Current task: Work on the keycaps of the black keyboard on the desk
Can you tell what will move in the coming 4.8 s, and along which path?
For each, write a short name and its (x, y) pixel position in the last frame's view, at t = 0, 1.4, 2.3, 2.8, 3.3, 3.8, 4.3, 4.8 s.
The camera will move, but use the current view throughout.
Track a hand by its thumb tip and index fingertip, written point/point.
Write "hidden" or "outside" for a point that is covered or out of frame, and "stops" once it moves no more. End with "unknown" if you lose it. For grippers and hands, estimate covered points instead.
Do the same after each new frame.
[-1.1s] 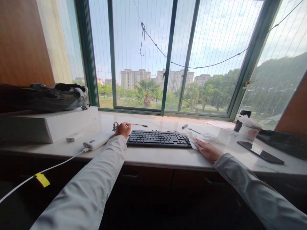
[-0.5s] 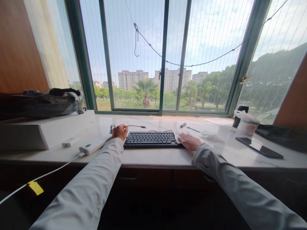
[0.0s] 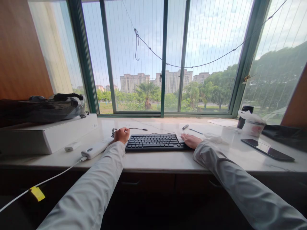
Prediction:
white cleaning wipe: (181, 137) (189, 146) (182, 138) (185, 139) (188, 144) (187, 143) (182, 139) (181, 138)
right hand: (181, 136)/(181, 135) (192, 151)/(189, 146) (183, 137)/(182, 135) (185, 139)/(184, 138) (192, 149)/(187, 145) (192, 148)/(186, 145) (182, 138)/(181, 138) (183, 137)/(181, 136)

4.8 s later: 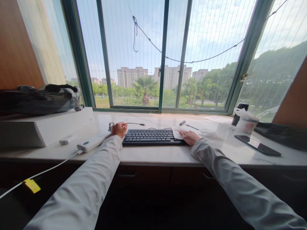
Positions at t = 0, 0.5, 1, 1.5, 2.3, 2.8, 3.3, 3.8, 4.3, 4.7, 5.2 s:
white cleaning wipe: (177, 134) (183, 139) (182, 137) (178, 133) (185, 139) (184, 137) (179, 133) (183, 132) (178, 133) (173, 135) (180, 133)
right hand: (179, 132)/(178, 132) (186, 142)/(182, 141) (185, 139)/(181, 138) (179, 131)/(179, 132) (189, 144)/(185, 142) (188, 140)/(184, 140) (181, 132)/(180, 133) (183, 136)/(181, 137) (182, 136)/(178, 136) (178, 139)/(172, 138) (182, 134)/(178, 134)

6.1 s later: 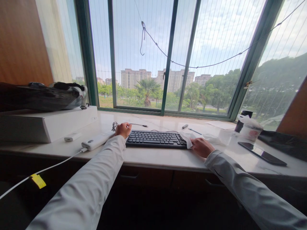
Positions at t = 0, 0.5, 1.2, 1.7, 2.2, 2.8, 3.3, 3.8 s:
white cleaning wipe: (188, 139) (188, 140) (186, 136) (189, 141) (194, 144) (192, 140) (187, 135) hidden
right hand: (191, 144)/(189, 145) (191, 143)/(190, 146) (188, 139)/(187, 142) (190, 145)/(187, 143) (195, 149)/(190, 146) (193, 143)/(189, 141) (187, 137)/(185, 137) unknown

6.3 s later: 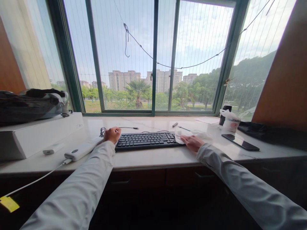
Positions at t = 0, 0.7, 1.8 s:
white cleaning wipe: (180, 137) (187, 144) (144, 136)
right hand: (182, 140)/(179, 139) (189, 144)/(185, 143) (143, 138)/(143, 135)

